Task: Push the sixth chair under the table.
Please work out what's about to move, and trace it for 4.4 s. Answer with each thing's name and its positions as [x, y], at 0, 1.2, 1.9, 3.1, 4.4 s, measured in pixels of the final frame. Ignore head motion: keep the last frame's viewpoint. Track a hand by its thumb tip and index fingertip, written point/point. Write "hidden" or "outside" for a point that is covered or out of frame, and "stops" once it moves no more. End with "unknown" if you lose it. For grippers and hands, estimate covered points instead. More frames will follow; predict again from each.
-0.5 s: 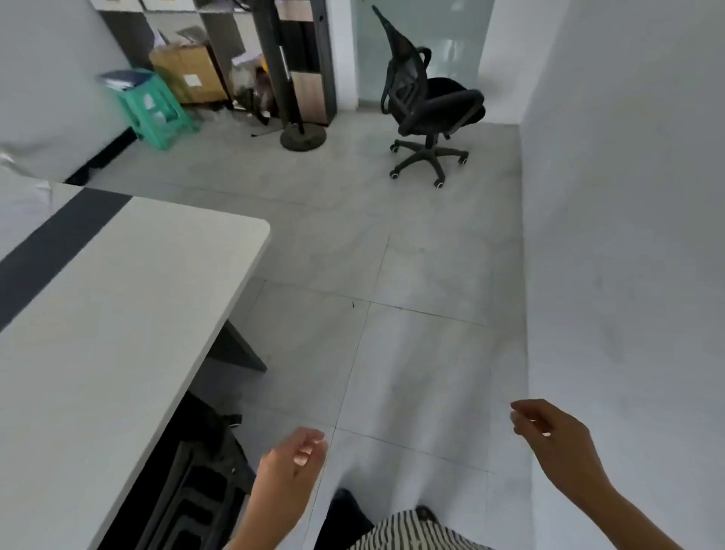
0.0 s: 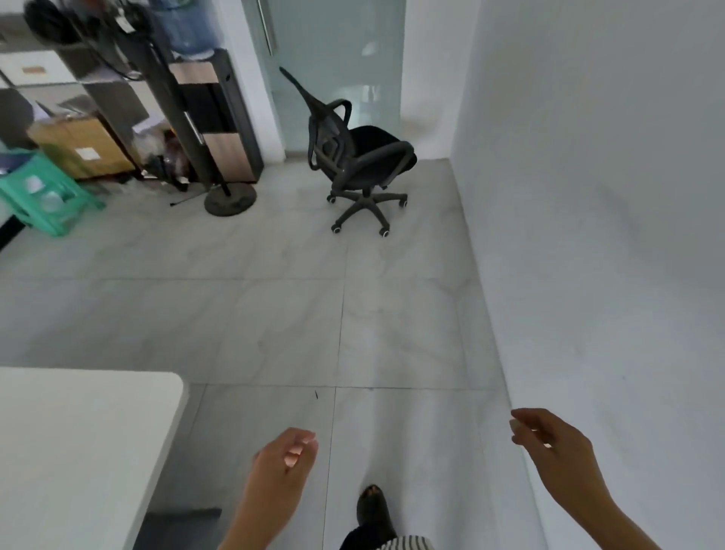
black mesh-back office chair: [362, 156] [362, 156] [357, 152] [358, 172] [327, 170]
left hand: [311, 449]/[318, 446] [275, 149]/[275, 141] [277, 72]/[278, 70] [301, 82]/[299, 91] [333, 83]/[333, 91]
right hand: [512, 425]/[509, 419] [372, 126]/[369, 122] [312, 74]/[315, 75] [339, 90]/[338, 99] [357, 68]/[360, 76]

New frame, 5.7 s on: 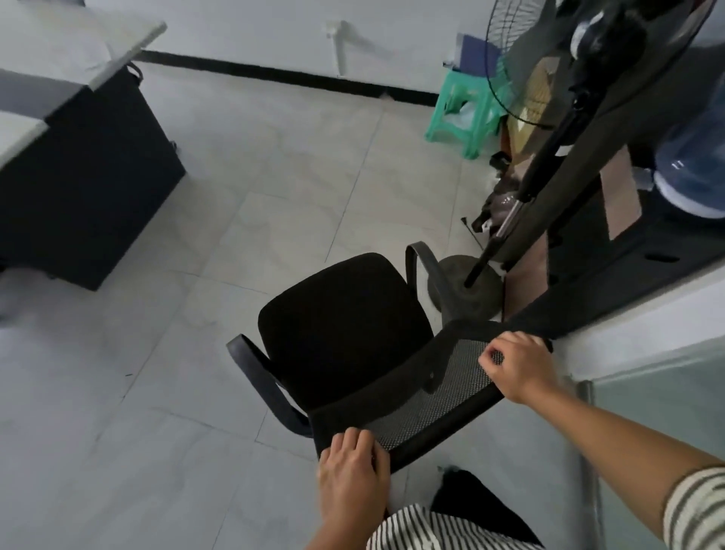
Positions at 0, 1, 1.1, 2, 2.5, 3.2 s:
black mesh-back office chair: [365, 357] [231, 194] [214, 181] [146, 100] [113, 90] [90, 91]
left hand: [380, 450]/[379, 455] [225, 230]/[227, 245] [198, 216]/[201, 232] [153, 121]/[158, 135] [122, 106]/[127, 119] [91, 109]/[96, 121]
right hand: [483, 353]/[489, 358] [293, 166]/[306, 179] [274, 161]/[287, 172] [194, 76]/[206, 88] [162, 65]/[175, 74] [148, 75]/[151, 77]

